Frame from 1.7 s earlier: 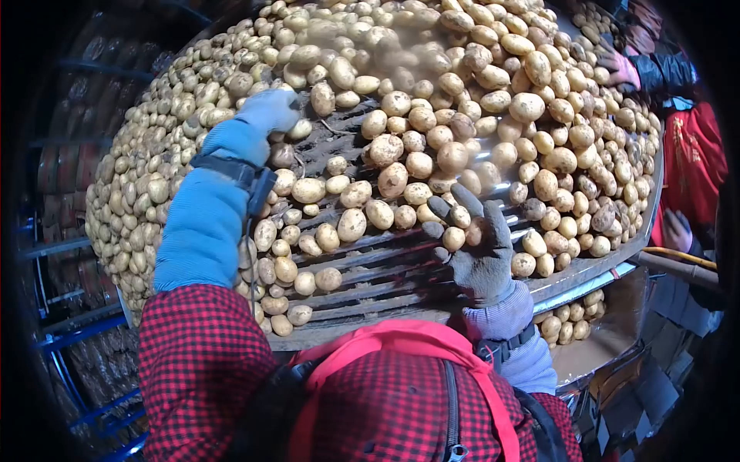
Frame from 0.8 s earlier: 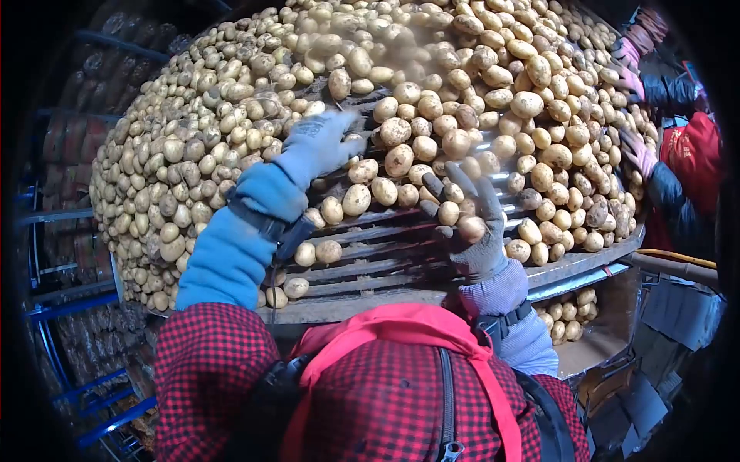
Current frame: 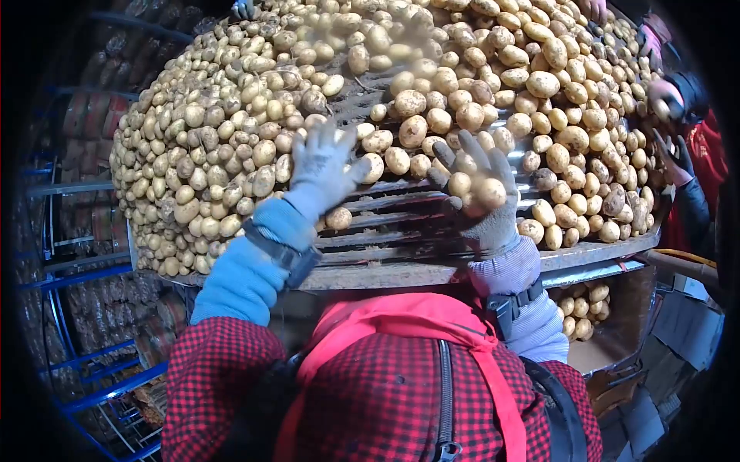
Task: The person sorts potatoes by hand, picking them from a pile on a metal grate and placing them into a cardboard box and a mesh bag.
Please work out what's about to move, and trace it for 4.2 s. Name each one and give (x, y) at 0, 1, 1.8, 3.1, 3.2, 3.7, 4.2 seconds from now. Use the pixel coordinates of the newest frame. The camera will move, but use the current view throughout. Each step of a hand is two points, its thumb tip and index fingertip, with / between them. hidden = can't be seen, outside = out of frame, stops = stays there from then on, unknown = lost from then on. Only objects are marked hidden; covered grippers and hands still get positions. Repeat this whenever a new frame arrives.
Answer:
handful of small potatoes: (476, 191) (473, 180) (478, 172) (531, 248) (543, 247) (625, 383) hidden
left hand: (362, 163)/(348, 126) (440, 169)/(440, 120) (466, 137)/(470, 121) (530, 226)/(542, 208) (538, 194)/(548, 181) (531, 270)/(557, 250) (531, 269)/(555, 247)
right hand: (505, 177)/(481, 133) (506, 149)/(463, 130) (512, 176)/(488, 134) (539, 246)/(542, 199) (577, 256)/(569, 215) (631, 390)/(637, 381) (640, 370)/(640, 359)

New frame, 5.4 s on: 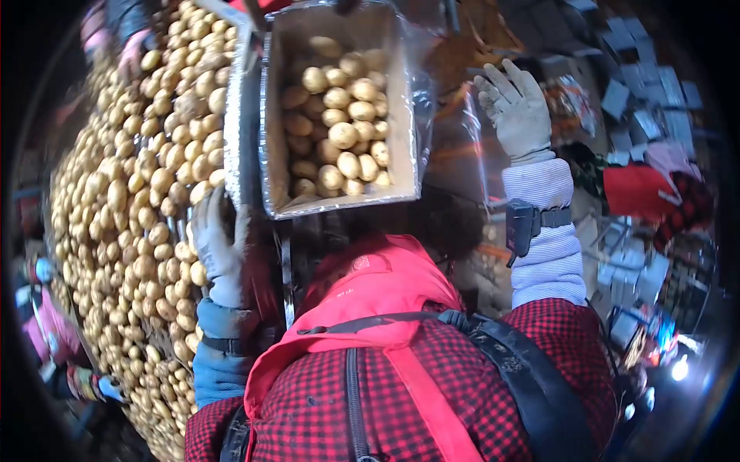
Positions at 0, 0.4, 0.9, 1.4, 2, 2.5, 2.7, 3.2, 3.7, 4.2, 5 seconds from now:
left hand: (242, 211)/(217, 186) (239, 170)/(205, 141) (244, 147)/(216, 116) (241, 152)/(215, 120) (232, 166)/(210, 134) (249, 143)/(213, 122) (241, 145)/(215, 114) (243, 141)/(215, 113) (271, 234)/(234, 206) (251, 405)/(214, 413) (191, 289)/(151, 278)
right hand: (525, 75)/(504, 63) (566, 99)/(549, 85) outside (399, 43)/(394, 32) (370, 32)/(366, 23) (388, 50)/(390, 48) (386, 11)/(390, 13) outside (275, 114)/(269, 105) (238, 383)/(217, 393) (165, 257)/(144, 260)

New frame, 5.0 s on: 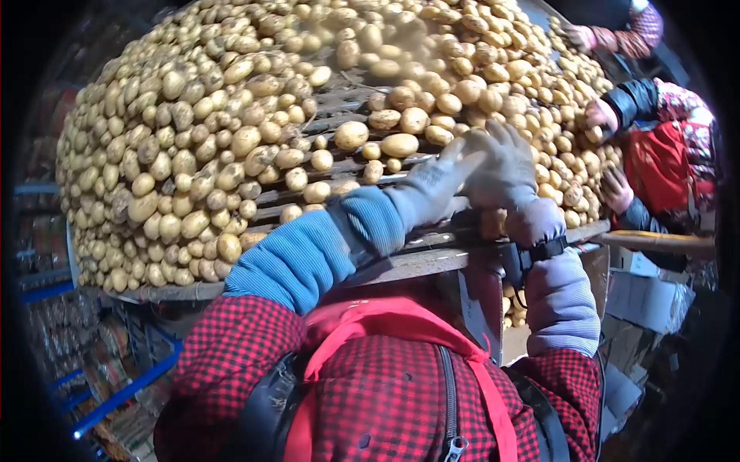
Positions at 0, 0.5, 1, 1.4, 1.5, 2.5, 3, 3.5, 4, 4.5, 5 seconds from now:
handful of small potatoes: hidden hidden hidden (444, 164) (435, 166) (413, 163) (434, 144) (437, 134) (441, 143) stops
pair of large potatoes: hidden hidden hidden hidden hidden hidden hidden hidden hidden (350, 40) (373, 37)
left hand: (466, 203)/(479, 153) (315, 148)/(323, 134) (321, 161)/(326, 152) (319, 159)/(324, 149) (363, 158)/(368, 133) (329, 105)/(330, 98) (342, 32)/(325, 10) (387, 57)/(359, 33) (383, 45)/(373, 22) (353, 53)/(356, 25) (378, 47)/(369, 25)
right hand: (476, 158)/(478, 131) (410, 184)/(397, 157) (396, 168)/(395, 162) (461, 157)/(438, 146) (457, 159)/(432, 149) (446, 133)/(414, 121) (461, 122)/(430, 111) (452, 122)/(430, 104) (466, 123)/(433, 112) (447, 129)/(431, 109) (459, 120)/(429, 108)

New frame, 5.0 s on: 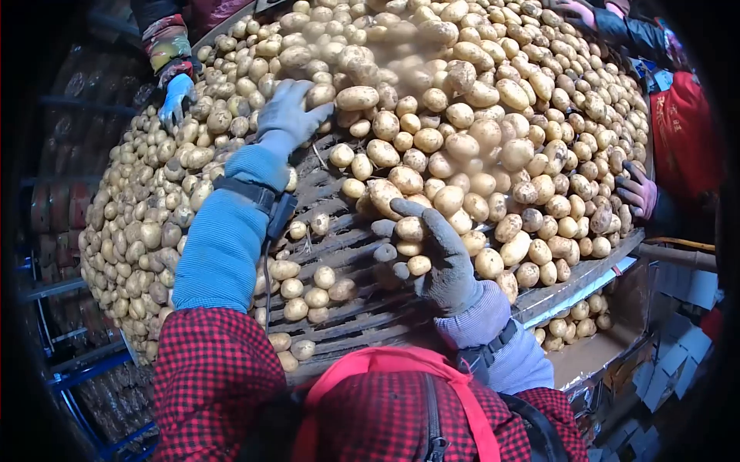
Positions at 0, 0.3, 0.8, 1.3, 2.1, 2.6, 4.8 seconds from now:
handful of small potatoes: (412, 245) (414, 240) (458, 289) (442, 274) (417, 250) (418, 236) (426, 237)
pair of large potatoes: (320, 98) (288, 117) (332, 143) (605, 365) hidden hidden hidden
left hand: (330, 110)/(312, 84) (266, 108)/(306, 105) (313, 118)/(355, 124) (602, 382)/(628, 333) (304, 266)/(273, 232) (305, 201)/(277, 171) (361, 247)/(356, 180)
right hand: (433, 210)/(394, 202) (432, 212)/(400, 198) (485, 263)/(448, 243) (488, 337)/(463, 337) (438, 215)/(394, 203) (445, 200)/(403, 191) (443, 215)/(408, 190)

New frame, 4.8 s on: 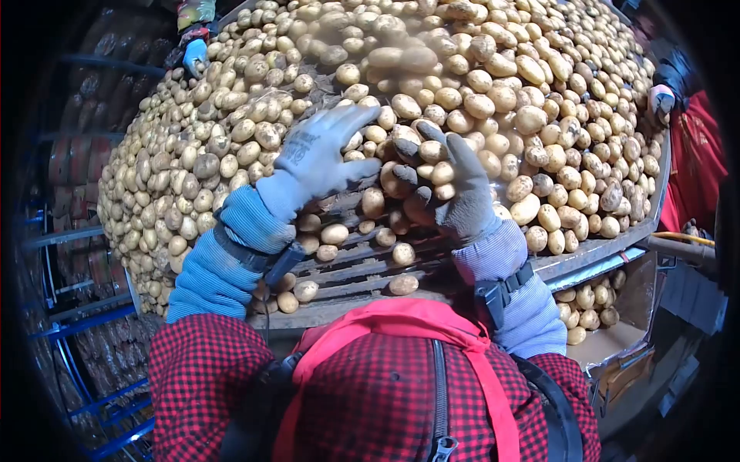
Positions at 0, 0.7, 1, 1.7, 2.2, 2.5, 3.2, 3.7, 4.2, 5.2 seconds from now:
handful of small potatoes: (438, 170) (445, 169) (445, 168) (437, 172) (435, 184) (432, 177) (420, 177) (423, 175) (426, 173) (429, 168)
left hand: (377, 176)/(379, 114) (366, 179)/(379, 139) (374, 173)/(376, 141) (359, 153)/(352, 134) (399, 205)/(398, 157) (357, 196)/(359, 173) (396, 163)/(390, 141) (308, 160)/(279, 131) (372, 243)/(360, 200) (299, 190)/(293, 173)
right hand: (455, 148)/(426, 127) (444, 159)/(441, 124) (457, 156)/(439, 123) (442, 170)/(433, 129) (413, 190)/(414, 146) (418, 182)/(403, 159) (416, 186)/(425, 140) (425, 179)/(423, 141) (410, 179)/(415, 137) (412, 181)/(415, 142)

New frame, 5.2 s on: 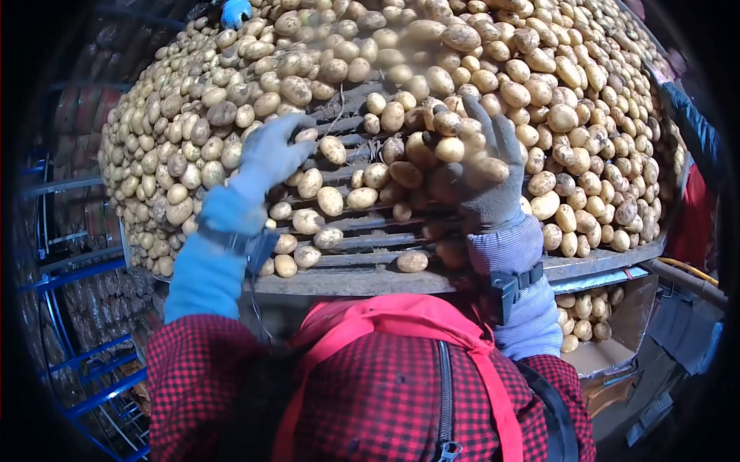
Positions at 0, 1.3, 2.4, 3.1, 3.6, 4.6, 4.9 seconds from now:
handful of small potatoes: (465, 142) (462, 144) hidden hidden (624, 402) hidden hidden
left hand: (317, 147)/(313, 129) (373, 135)/(373, 115) (553, 255)/(558, 232) (562, 425)/(578, 433) (616, 409)/(625, 415) (574, 358)/(604, 349) (517, 339)/(540, 311)
right hand: (444, 152)/(454, 112) (449, 151)/(452, 116) (543, 232)/(541, 216) (587, 416)/(592, 412) (627, 399)/(635, 395) (627, 359)/(636, 353) (656, 359)/(664, 343)

